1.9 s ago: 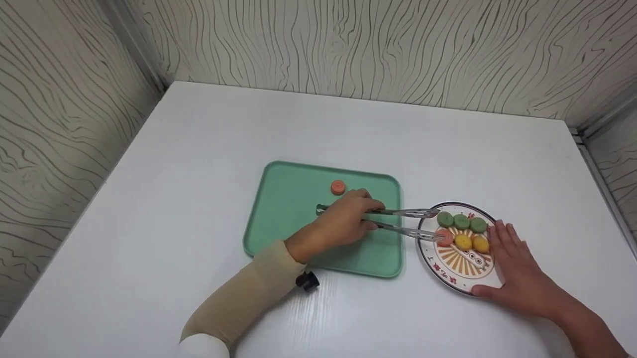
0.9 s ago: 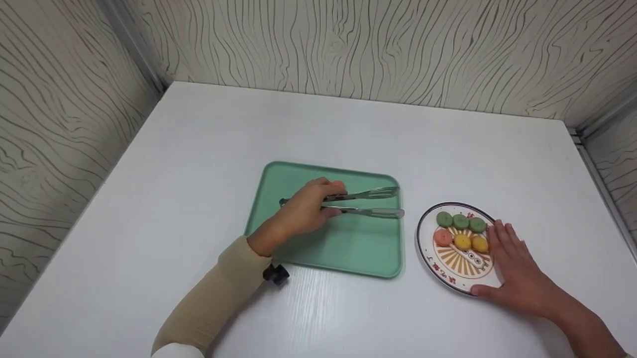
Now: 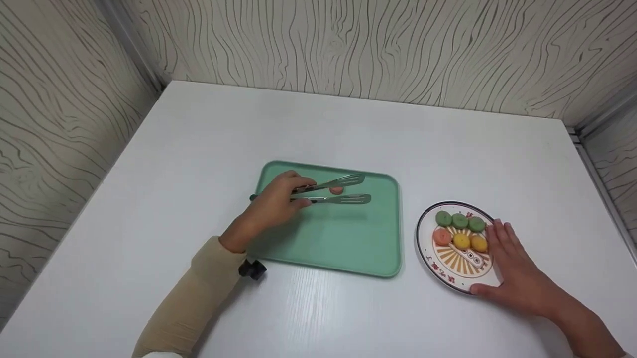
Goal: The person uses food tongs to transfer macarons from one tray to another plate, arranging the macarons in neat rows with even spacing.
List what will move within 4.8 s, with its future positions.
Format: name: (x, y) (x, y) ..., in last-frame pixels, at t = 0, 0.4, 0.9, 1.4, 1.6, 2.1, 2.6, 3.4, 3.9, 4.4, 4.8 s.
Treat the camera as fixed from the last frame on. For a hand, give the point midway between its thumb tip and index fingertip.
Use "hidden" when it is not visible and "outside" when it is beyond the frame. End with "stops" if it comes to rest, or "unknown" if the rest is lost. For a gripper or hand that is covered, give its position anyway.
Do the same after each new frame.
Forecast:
metal food tongs: (311, 194) (301, 191) stops
left hand: (322, 203) (313, 199) stops

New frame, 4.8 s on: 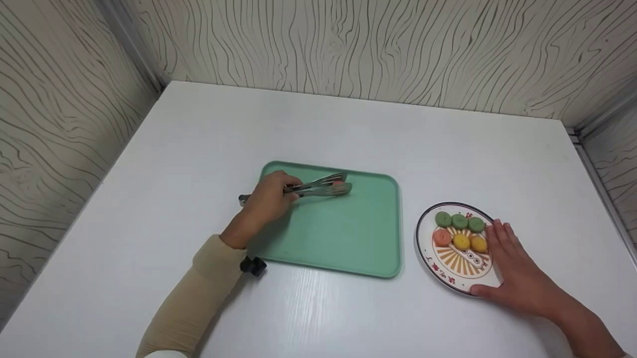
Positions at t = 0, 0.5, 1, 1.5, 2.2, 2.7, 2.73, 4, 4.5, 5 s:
metal food tongs: (297, 191) (300, 192) (305, 194) (312, 196) (326, 202) (338, 205) (339, 205) (382, 223) (393, 232) (399, 237)
pink macaron: (338, 186) (343, 186) (349, 189) (357, 195) (372, 202) (386, 209) (387, 209) (433, 235) (444, 244) (447, 250)
left hand: (308, 200) (312, 200) (317, 204) (323, 207) (337, 211) (350, 216) (351, 216) (390, 234) (401, 241) (407, 247)

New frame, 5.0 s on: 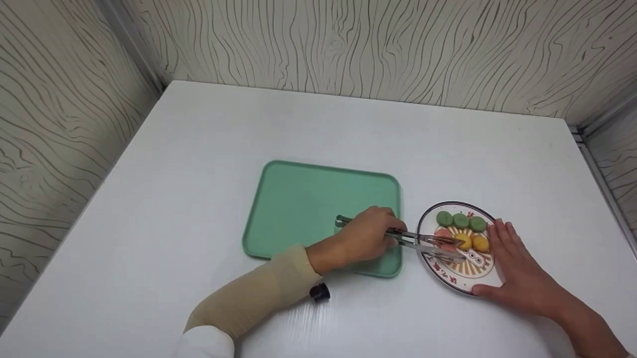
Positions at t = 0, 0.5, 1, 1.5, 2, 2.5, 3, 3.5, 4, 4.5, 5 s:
metal food tongs: (400, 237) (401, 238) (401, 238) (402, 239) (399, 234) (396, 228) (384, 216) (365, 196) (347, 181) (316, 173) (283, 170)
left hand: (408, 246) (409, 248) (408, 248) (408, 247) (409, 243) (406, 238) (395, 226) (375, 206) (357, 191) (328, 182) (297, 178)

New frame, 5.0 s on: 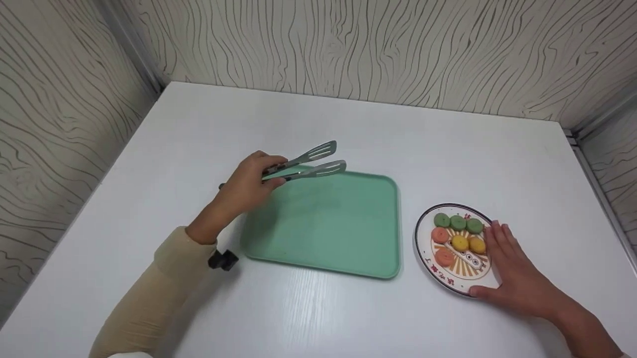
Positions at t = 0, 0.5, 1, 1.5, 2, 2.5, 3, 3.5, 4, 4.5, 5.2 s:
metal food tongs: (282, 172) (258, 171) (235, 174) (215, 179) (197, 186) (191, 194) (192, 197) (197, 201) (201, 206) stops
left hand: (295, 180) (271, 181) (248, 182) (229, 187) (210, 192) (202, 200) (203, 203) (208, 206) (213, 211) (214, 212) (214, 197)

